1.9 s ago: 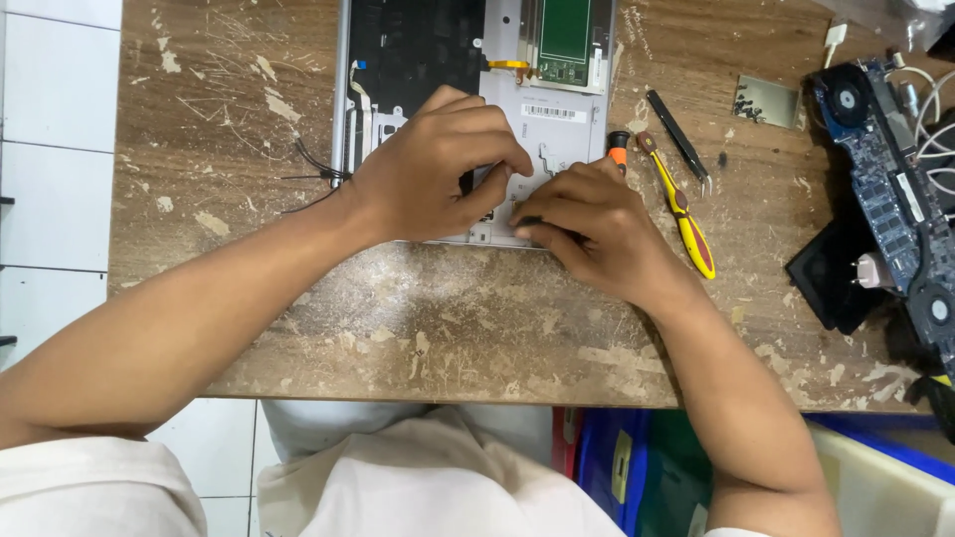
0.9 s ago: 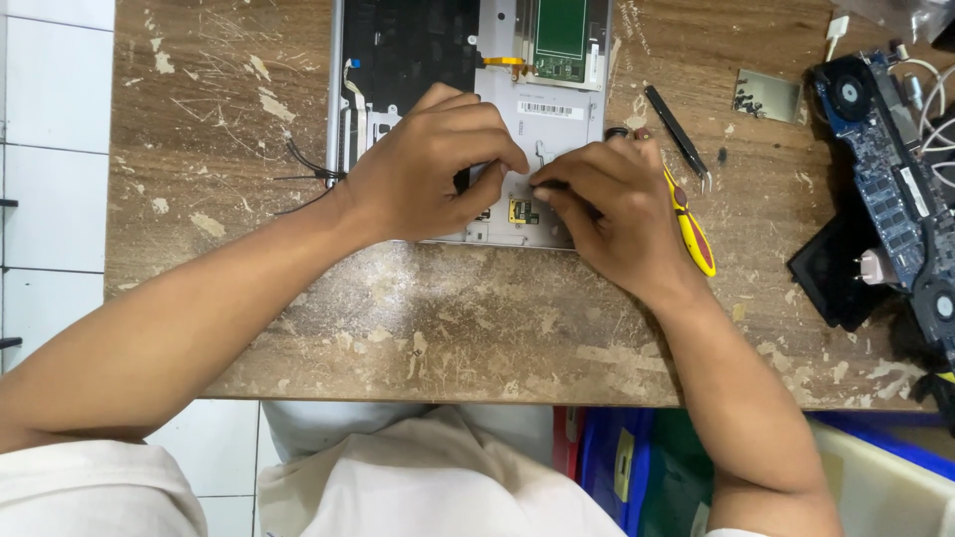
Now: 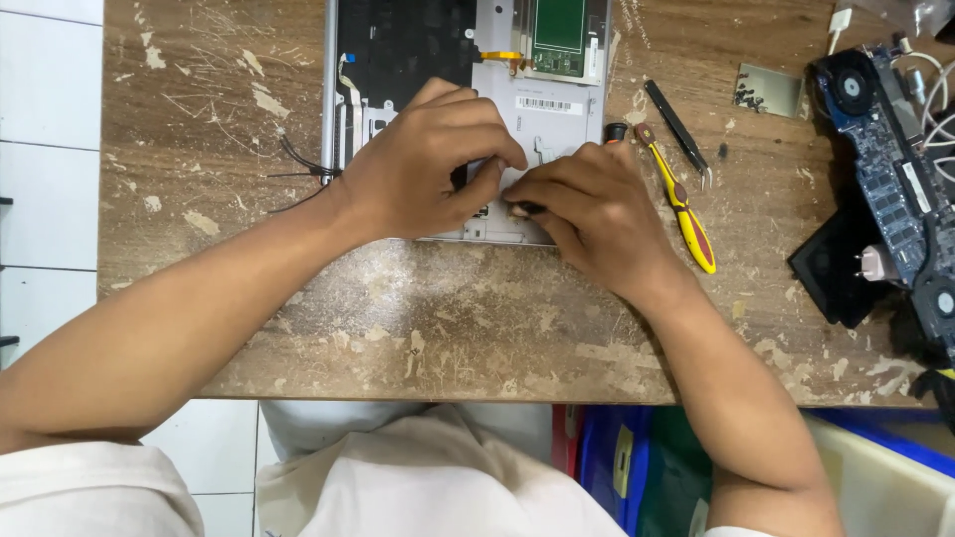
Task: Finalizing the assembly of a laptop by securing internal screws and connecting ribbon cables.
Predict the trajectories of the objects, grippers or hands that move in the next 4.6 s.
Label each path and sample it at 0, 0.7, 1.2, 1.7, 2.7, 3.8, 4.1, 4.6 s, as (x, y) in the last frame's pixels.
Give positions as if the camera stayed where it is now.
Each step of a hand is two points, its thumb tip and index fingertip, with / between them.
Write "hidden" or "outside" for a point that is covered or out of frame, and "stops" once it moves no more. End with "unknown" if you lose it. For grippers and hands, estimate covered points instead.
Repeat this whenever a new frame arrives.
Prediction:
black plastic pry tool: (533, 207) (553, 191) (544, 203) (541, 220) (542, 217) (539, 202) (542, 213) (537, 198)
right hand: (527, 201)/(509, 198) (534, 188)/(531, 178) (521, 203)/(518, 191) (513, 215)/(504, 207) (521, 227)/(524, 223) (523, 208)/(517, 204) (516, 219)/(515, 213) (521, 205)/(517, 200)

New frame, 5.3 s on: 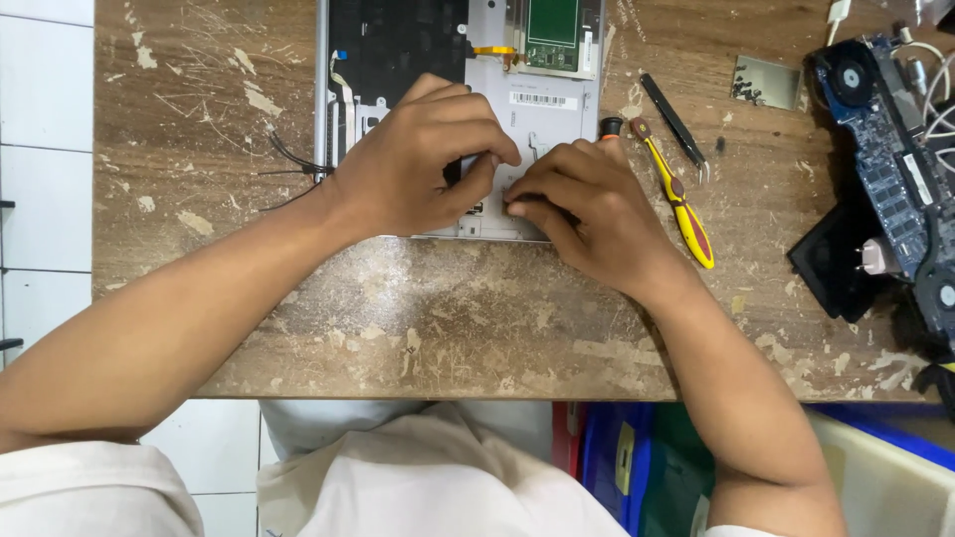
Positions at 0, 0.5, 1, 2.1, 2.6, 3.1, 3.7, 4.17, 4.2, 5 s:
black plastic pry tool: (534, 198) (564, 170) (572, 167) (566, 170) stops
left hand: (496, 156)/(513, 168) (494, 157)/(512, 170) (488, 201)/(499, 210) stops
right hand: (514, 205)/(507, 198) (537, 173)/(538, 170) (545, 174)/(548, 174) (541, 181)/(551, 184) (539, 181)/(552, 187) (538, 182)/(552, 188) stops

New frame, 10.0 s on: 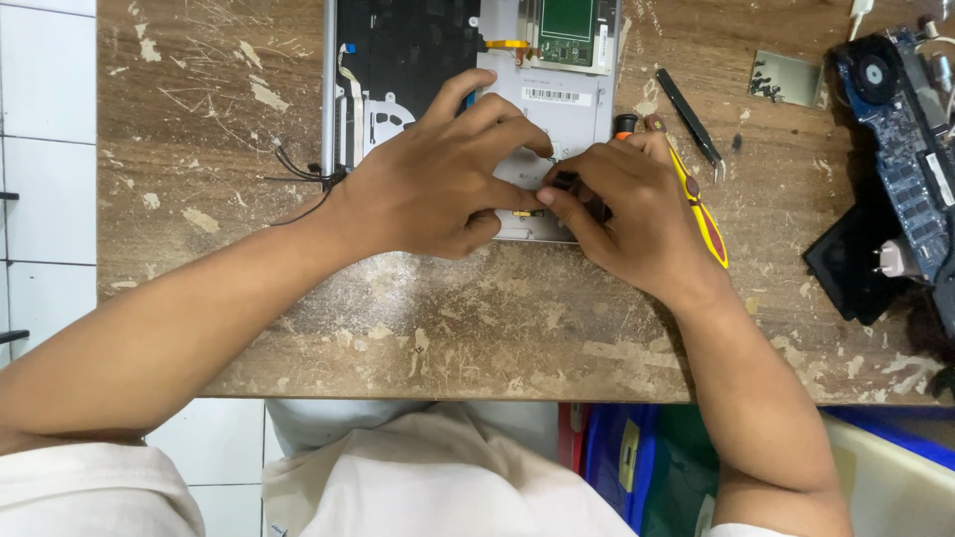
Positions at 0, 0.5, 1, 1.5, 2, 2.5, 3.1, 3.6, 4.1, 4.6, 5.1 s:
black plastic pry tool: (569, 180) (569, 180) (569, 182) (570, 182) (568, 181) (568, 181) (569, 181) (569, 182) (546, 206) (545, 198) (549, 197)
left hand: (499, 203)/(525, 209) (500, 201)/(520, 210) (501, 198)/(511, 211) (504, 194)/(503, 212) (503, 195)/(502, 207) (502, 194)/(504, 208) (498, 203)/(502, 216) (498, 204)/(513, 219) (493, 179)/(513, 163) (540, 170)/(516, 154) (543, 182)/(504, 163)
right hand: (541, 196)/(553, 187) (541, 196)/(554, 188) (541, 195)/(554, 188) (540, 196)/(555, 187) (541, 196)/(555, 188) (541, 197)/(554, 187) (541, 196)/(554, 185) (541, 197)/(554, 188) (518, 214)/(520, 201) (521, 208)/(520, 195) (530, 202)/(531, 188)

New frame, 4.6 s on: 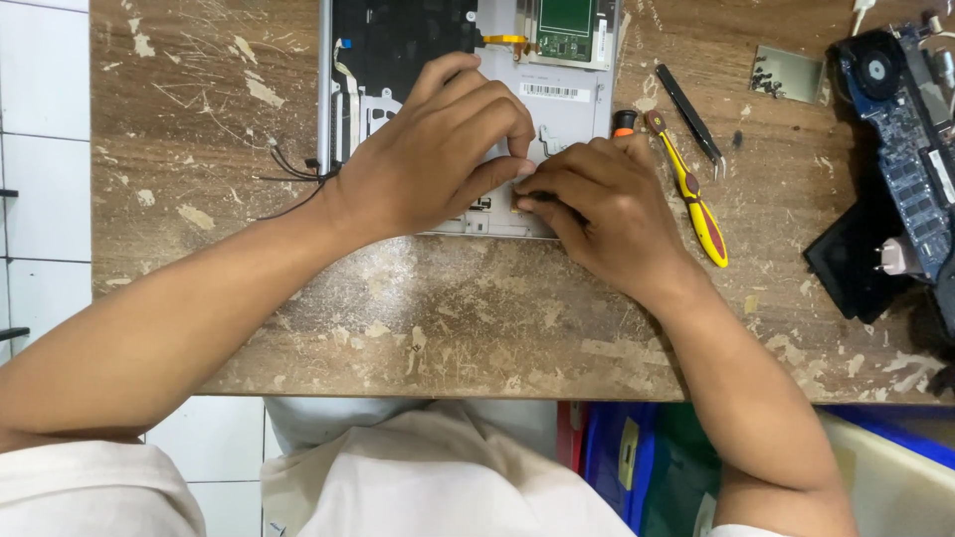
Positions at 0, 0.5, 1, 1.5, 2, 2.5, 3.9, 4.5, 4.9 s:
black plastic pry tool: (543, 195) (547, 194) (555, 190) (555, 193) (570, 206) (565, 220) (527, 221) (570, 216) (529, 225)
right hand: (519, 205)/(518, 193) (528, 199)/(529, 185) (529, 192)/(530, 183) (522, 202)/(523, 191) (538, 214)/(540, 206) (531, 236)/(527, 226) (522, 214)/(500, 216) (525, 226)/(527, 218) (509, 225)/(500, 220)

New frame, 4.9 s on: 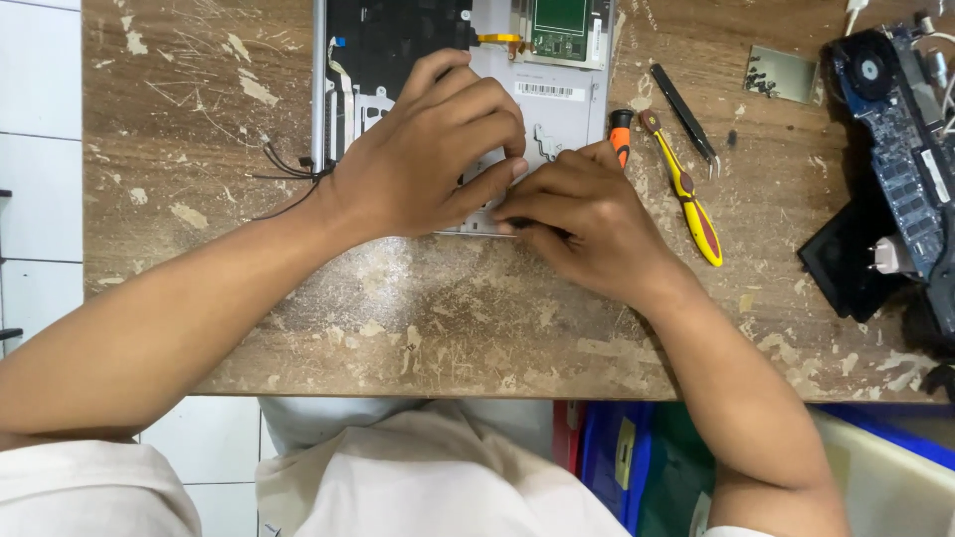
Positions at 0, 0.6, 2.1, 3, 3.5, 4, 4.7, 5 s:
black plastic pry tool: (525, 224) (542, 194) (543, 193) (602, 153) (732, 177) (732, 177) hidden hidden
yellow and maroon toothbrush: (686, 188) (686, 188) (686, 188) (686, 188) (718, 167) (719, 164) (603, 202) (595, 202)
left hand: (527, 162)/(504, 160) (526, 161)/(504, 160) (517, 135)/(509, 141) (462, 146)/(512, 141) (487, 147)/(534, 134) (487, 152)/(523, 138) (477, 161)/(518, 149) (479, 159)/(520, 149)
right hand: (505, 224)/(495, 218) (519, 190)/(517, 186) (519, 198)/(512, 192) (562, 165)/(566, 150) (680, 156)/(689, 132) (683, 164)/(698, 151) (567, 204)/(572, 202) (560, 203)/(566, 201)

